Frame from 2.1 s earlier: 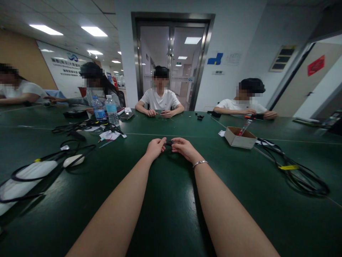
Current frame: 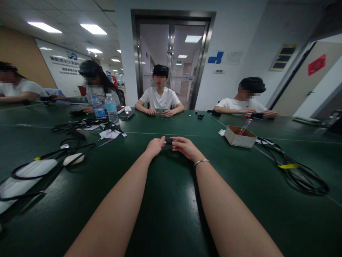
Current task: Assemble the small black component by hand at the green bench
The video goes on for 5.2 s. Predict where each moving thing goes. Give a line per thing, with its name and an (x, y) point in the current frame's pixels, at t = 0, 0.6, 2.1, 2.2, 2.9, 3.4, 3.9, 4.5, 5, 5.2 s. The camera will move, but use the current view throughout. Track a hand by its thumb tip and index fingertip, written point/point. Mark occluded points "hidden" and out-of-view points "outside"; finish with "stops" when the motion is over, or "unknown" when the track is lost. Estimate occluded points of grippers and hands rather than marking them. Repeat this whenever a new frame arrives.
left hand: (165, 136)/(164, 147) (165, 136)/(163, 146) (165, 138)/(167, 139) stops

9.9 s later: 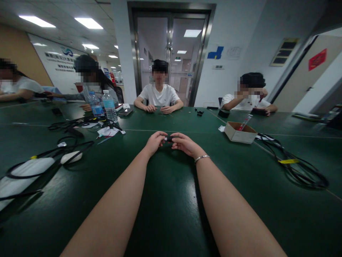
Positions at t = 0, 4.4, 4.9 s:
left hand: (165, 135)/(167, 137) (164, 217)/(189, 184) (177, 139)/(178, 133)
right hand: (172, 140)/(172, 136) (166, 147)/(164, 142) (170, 143)/(170, 139)

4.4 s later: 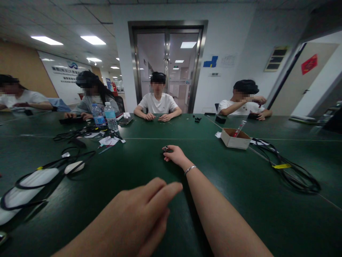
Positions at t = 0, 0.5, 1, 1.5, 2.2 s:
left hand: (156, 222)/(178, 191) (173, 148)/(174, 141) (165, 148)/(166, 146) (162, 143)/(162, 144) (162, 144)/(162, 145)
right hand: (164, 154)/(162, 150) (167, 151)/(167, 147) (169, 154)/(169, 147) (169, 148)/(171, 144) (170, 147)/(170, 143)

